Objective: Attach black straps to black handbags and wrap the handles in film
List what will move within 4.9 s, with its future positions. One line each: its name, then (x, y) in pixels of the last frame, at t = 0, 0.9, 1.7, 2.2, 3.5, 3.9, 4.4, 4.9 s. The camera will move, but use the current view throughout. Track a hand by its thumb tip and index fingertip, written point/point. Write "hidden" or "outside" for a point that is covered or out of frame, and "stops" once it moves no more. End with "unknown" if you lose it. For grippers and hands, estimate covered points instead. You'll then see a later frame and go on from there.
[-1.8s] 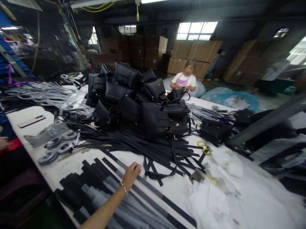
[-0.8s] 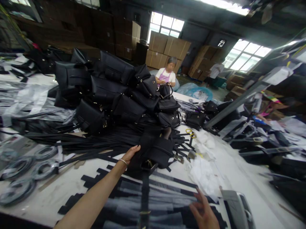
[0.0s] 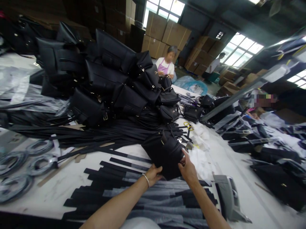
black handbag with gold buckles: (165, 154) (163, 147) (161, 152) stops
black strap with film sleeve: (141, 160) (141, 160) (149, 167) (144, 170) (146, 172) (146, 170) (148, 166) (148, 171)
left hand: (164, 167)/(162, 162) (142, 164)/(144, 165) (128, 166)/(132, 166) (132, 173)/(134, 171) (120, 179)/(115, 185) (119, 178)/(114, 182) (120, 168)/(123, 162) (127, 165)/(129, 160)
right hand: (181, 164)/(182, 150) (177, 151)/(178, 149) (154, 171)/(152, 162) (153, 166)/(150, 164) (171, 170)/(172, 176) (170, 170)/(171, 175) (171, 171)/(172, 175) (165, 180)/(170, 183)

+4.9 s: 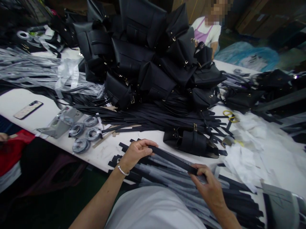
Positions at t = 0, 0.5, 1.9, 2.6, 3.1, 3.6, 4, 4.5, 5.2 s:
black handbag with gold buckles: (190, 142) (190, 142) (190, 142) (189, 138) (190, 136) stops
black strap with film sleeve: (175, 160) (174, 160) (194, 179) (192, 167) (189, 164) (190, 163) (184, 164) stops
left hand: (153, 150)/(155, 145) (152, 145)/(152, 140) (174, 148)/(175, 144) (179, 137)/(178, 132) (181, 137)/(179, 133) (181, 138)/(180, 135) (180, 136)/(179, 133) (181, 135)/(180, 132) (180, 136)/(178, 134)
right hand: (193, 173)/(199, 178) (188, 174)/(195, 174) (182, 149)/(181, 152) (181, 137)/(179, 133) (183, 133)/(182, 133) (182, 135)/(183, 138) (179, 132)/(179, 135) (182, 132)/(182, 133) (182, 132)/(181, 131)

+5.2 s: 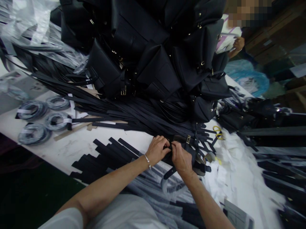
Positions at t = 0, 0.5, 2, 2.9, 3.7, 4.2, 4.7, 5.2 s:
black handbag with gold buckles: (182, 151) (182, 151) (180, 152) (180, 151) (180, 151) (187, 156) (188, 160) (186, 163)
black strap with film sleeve: (165, 187) (165, 187) (182, 175) (181, 174) (179, 174) (187, 174) (188, 172) (252, 208)
left hand: (170, 149)/(168, 147) (166, 147)/(167, 147) (166, 147)/(165, 147) (163, 147)/(165, 144) (165, 147)/(165, 141) (171, 152)/(180, 148) (175, 158)/(184, 153) (191, 166)/(193, 159)
right hand: (173, 146)/(172, 144) (171, 148)/(168, 145) (170, 151)/(175, 143) (170, 148)/(169, 145) (169, 148)/(170, 146) (201, 186)/(194, 193) (196, 173)/(196, 176) (278, 213)/(256, 194)

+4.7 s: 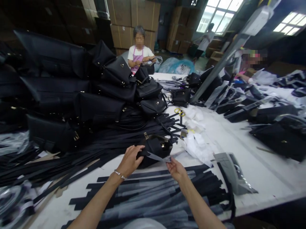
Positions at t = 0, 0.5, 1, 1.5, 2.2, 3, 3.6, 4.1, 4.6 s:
black strap with film sleeve: (164, 160) (176, 151) (135, 173) (136, 189) (117, 173) (128, 173) (132, 169) (133, 170) (136, 179)
left hand: (141, 157)/(145, 148) (144, 153)/(148, 147) (156, 120)/(160, 126) (163, 136)/(162, 140) (167, 144)/(166, 149) (172, 142)/(171, 147) (175, 138)/(173, 145) (175, 139)/(173, 145) (166, 136)/(166, 142)
right hand: (171, 155)/(172, 157) (188, 141)/(182, 139) (132, 190)/(132, 193) (142, 193)/(140, 188) (178, 137)/(175, 134) (180, 137)/(177, 135) (179, 137)/(177, 131) (183, 136)/(177, 133) (185, 133)/(179, 130)

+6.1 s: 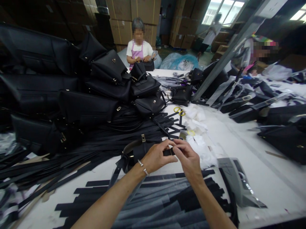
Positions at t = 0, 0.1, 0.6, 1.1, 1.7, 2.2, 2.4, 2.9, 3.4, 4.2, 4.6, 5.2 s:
black strap with film sleeve: (128, 198) (128, 198) (136, 195) (143, 189) (126, 167) (128, 165) (130, 166) (126, 169) (120, 168) (131, 172) (129, 177) (131, 173)
left hand: (177, 157)/(177, 147) (177, 155)/(177, 150) (170, 159)/(170, 156) (177, 159)/(176, 153) (149, 153)/(152, 153) (160, 157)/(159, 162) (164, 158)/(163, 160) (151, 156)/(155, 156) (156, 159)/(160, 150) (154, 163)/(156, 158) (158, 167)/(159, 156) (153, 165)/(160, 153)
right hand: (176, 148)/(175, 148) (177, 148)/(177, 148) (190, 136)/(189, 137) (188, 138)/(185, 138) (182, 141)/(180, 141) (182, 149)/(183, 154) (184, 147)/(179, 148) (174, 149)/(170, 148) (168, 148)/(166, 145) (192, 142)/(191, 142) (164, 155)/(163, 154) (170, 157)/(171, 154)

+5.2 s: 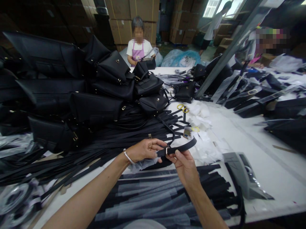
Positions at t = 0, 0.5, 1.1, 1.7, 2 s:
black strap with film sleeve: (141, 165) (140, 161) (140, 162) (147, 168) (147, 167)
left hand: (161, 158)/(167, 147) (164, 150)/(168, 148) (167, 149)/(173, 147) (173, 144)/(172, 146) (173, 142)/(172, 145)

